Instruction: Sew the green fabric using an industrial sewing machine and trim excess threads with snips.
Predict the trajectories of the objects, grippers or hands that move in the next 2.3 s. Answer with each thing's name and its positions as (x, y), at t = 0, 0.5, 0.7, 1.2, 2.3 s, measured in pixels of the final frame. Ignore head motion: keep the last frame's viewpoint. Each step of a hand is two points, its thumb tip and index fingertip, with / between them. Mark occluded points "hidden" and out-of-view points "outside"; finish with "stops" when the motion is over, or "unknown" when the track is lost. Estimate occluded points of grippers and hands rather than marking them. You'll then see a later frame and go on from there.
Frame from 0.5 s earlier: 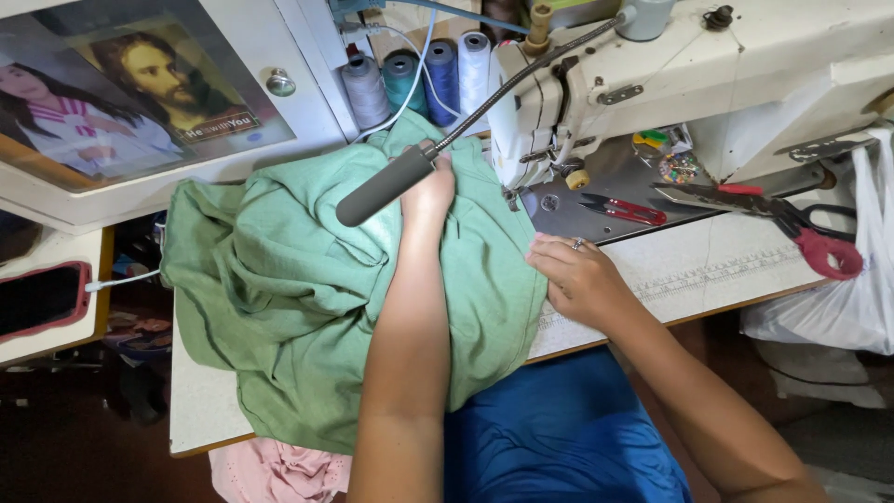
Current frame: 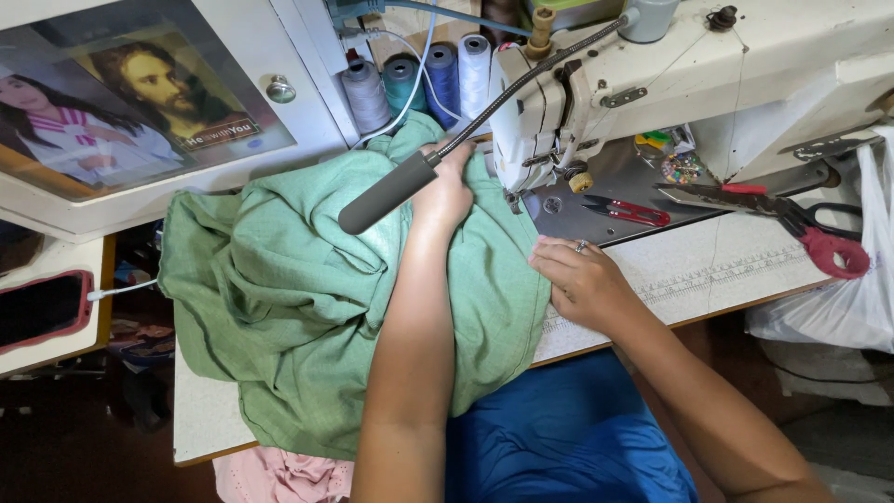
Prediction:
left hand: (448, 175)/(468, 152) (459, 175)/(447, 167) (461, 170)/(446, 169) (450, 172)/(444, 167) (445, 168)/(432, 162)

